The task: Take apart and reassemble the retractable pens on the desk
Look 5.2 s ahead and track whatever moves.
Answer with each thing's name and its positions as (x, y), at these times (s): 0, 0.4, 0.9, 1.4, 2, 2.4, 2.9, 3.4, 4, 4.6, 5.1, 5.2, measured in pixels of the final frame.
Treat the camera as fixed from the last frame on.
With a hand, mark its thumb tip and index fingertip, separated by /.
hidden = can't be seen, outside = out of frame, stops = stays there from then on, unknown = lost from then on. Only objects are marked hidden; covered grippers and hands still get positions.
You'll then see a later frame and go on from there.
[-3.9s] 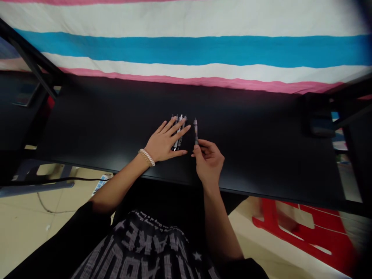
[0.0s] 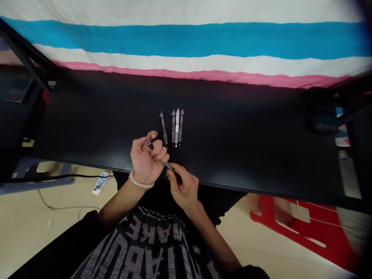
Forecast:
grey retractable pen: (161, 157) (202, 141) (215, 137) stops
grey retractable pen: (181, 127) (181, 127) (183, 122) (189, 128) (167, 150) (167, 153) (166, 150) (169, 151) (168, 150) (160, 155) (160, 159) (162, 158)
left hand: (145, 131)/(153, 140) (175, 140)/(181, 126) (178, 144)/(181, 137) (177, 144)/(178, 138) (160, 134)/(164, 130) (159, 136)/(160, 130) (157, 135)/(158, 131) (159, 137)/(158, 135) (159, 137)/(158, 134) (152, 133)/(160, 135) (146, 133)/(157, 137) (151, 130)/(164, 133)
right hand: (168, 171)/(164, 165) (204, 156)/(202, 154) (185, 143)/(183, 137) (189, 142)/(188, 140) (176, 168)/(171, 163) (177, 169)/(171, 164) (179, 167)/(181, 160) (185, 166)/(181, 165) (181, 165)/(179, 160) (174, 166)/(168, 182) (170, 172)/(166, 179) (173, 172)/(168, 178)

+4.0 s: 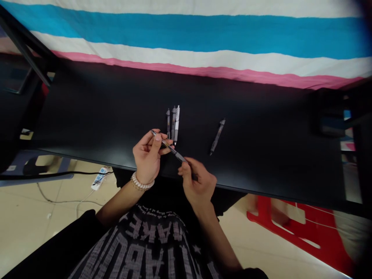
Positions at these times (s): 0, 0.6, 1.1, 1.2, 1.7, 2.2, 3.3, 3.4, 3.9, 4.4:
grey retractable pen: (171, 149) (164, 154) (162, 158) (164, 157) (208, 136) (210, 140) stops
white retractable pen: (177, 125) (177, 125) (177, 125) (177, 125) (177, 125) (177, 121) (175, 152) (176, 151) (177, 150) (173, 150)
left hand: (162, 135)/(161, 132) (155, 130)/(163, 133) (148, 130)/(160, 135) (153, 127)/(167, 131) (175, 142)/(181, 133) (172, 139)/(175, 132) (165, 132)/(167, 129) (164, 131)/(166, 129) (160, 130)/(162, 128) (152, 129)/(155, 128)
right hand: (183, 164)/(181, 159) (175, 165)/(169, 181) (171, 171)/(167, 178) (175, 171)/(169, 177) (201, 147)/(206, 144) (180, 137)/(175, 131) (184, 170)/(178, 162) (185, 170)/(181, 160) (186, 166)/(188, 158) (188, 168)/(185, 164)

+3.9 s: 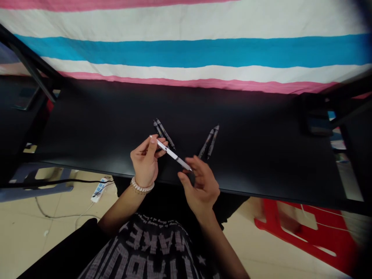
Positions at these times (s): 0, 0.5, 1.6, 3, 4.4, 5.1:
white retractable pen: (172, 154) (169, 155) (169, 156) (189, 143) (196, 139) (196, 139)
grey retractable pen: (166, 134) (166, 134) (166, 134) (166, 134) (163, 157) (172, 155)
left hand: (157, 137)/(159, 136) (149, 136)/(152, 136) (155, 139)/(158, 138) (173, 137)/(181, 136) (157, 139)/(159, 135) (159, 136)/(160, 134)
right hand: (183, 171)/(184, 163) (185, 172)/(182, 168) (181, 169)/(181, 164) (191, 161)/(189, 170) (170, 175)/(166, 167) (178, 168)/(181, 158)

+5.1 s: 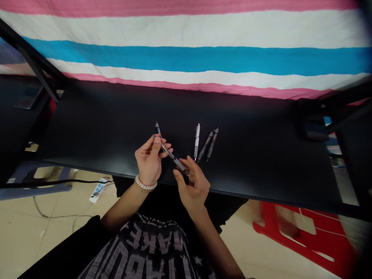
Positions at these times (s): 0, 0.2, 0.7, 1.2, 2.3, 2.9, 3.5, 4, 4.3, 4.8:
grey retractable pen: (173, 157) (171, 155) (168, 155) (168, 156) (166, 158) (164, 165) (193, 145) stops
grey retractable pen: (160, 133) (160, 133) (160, 133) (160, 133) (160, 133) (160, 133) (161, 136) (167, 148) stops
left hand: (161, 138)/(161, 135) (159, 137)/(159, 135) (156, 137)/(157, 135) (157, 139)/(158, 137) (153, 137)/(157, 140) (156, 137)/(166, 144) (164, 132)/(159, 120) (165, 134)/(166, 131) (160, 134)/(159, 129) (156, 133)/(156, 128)
right hand: (179, 169)/(182, 159) (178, 170)/(178, 162) (176, 170)/(178, 161) (179, 171)/(176, 167) (173, 171)/(172, 167) (168, 178)/(170, 172) (180, 161)/(183, 154) (173, 164)/(166, 160) (174, 165)/(174, 157) (178, 165)/(178, 158)

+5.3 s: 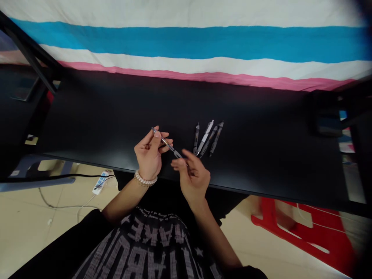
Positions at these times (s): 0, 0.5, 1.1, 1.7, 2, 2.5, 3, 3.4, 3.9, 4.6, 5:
grey retractable pen: (216, 139) (216, 139) (216, 139) (220, 138) (206, 135) (184, 126) (191, 132) (198, 130) (197, 136) (171, 157) (168, 157)
grey retractable pen: (208, 141) (208, 141) (208, 141) (208, 141) (200, 134) (191, 131) (181, 129) stops
white retractable pen: (205, 138) (205, 138) (205, 138) (205, 138) (197, 136) (177, 131) (178, 132) (178, 128) stops
grey retractable pen: (196, 139) (196, 139) (196, 139) (196, 139) (194, 138) (173, 128) stops
grey retractable pen: (169, 146) (171, 150) (164, 159) (182, 146) (195, 138) (170, 127) (174, 127) (170, 127) stops
left hand: (161, 132)/(161, 128) (162, 133)/(161, 129) (148, 125)/(158, 144) (181, 125)/(182, 126) (191, 152)/(187, 127) (180, 158)/(182, 126) (183, 160)/(186, 130) (188, 154)/(186, 124) (188, 157)/(187, 125) (161, 143)/(160, 139) (156, 142)/(155, 139)
right hand: (178, 161)/(179, 152) (180, 161)/(179, 160) (172, 167)/(163, 181) (212, 152)/(216, 147) (200, 143)/(203, 135) (181, 138)/(177, 134) (183, 142)/(179, 141) (194, 141)/(189, 137) (196, 147)/(194, 142) (178, 171)/(172, 165) (177, 169)/(175, 164)

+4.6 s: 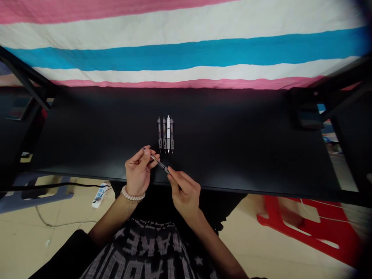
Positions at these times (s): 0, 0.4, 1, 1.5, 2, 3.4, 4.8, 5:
grey retractable pen: (159, 163) (156, 162) (152, 158) (154, 158) (150, 160) (193, 146) (205, 139) (205, 139)
grey retractable pen: (172, 136) (172, 136) (172, 136) (172, 136) (172, 136) (172, 136) (168, 149) (165, 155)
left hand: (150, 150)/(150, 146) (145, 150)/(145, 146) (138, 145)/(139, 142) (141, 145)/(142, 142) (143, 145)/(144, 142) (161, 146)/(166, 134) (156, 141)/(157, 132) (159, 140)/(161, 137)
right hand: (169, 175)/(163, 170) (168, 174)/(166, 169) (173, 170)/(169, 168) (170, 168)/(168, 163) (166, 167)/(160, 176) (195, 162)/(192, 159) (176, 162)/(174, 155) (174, 171)/(169, 166)

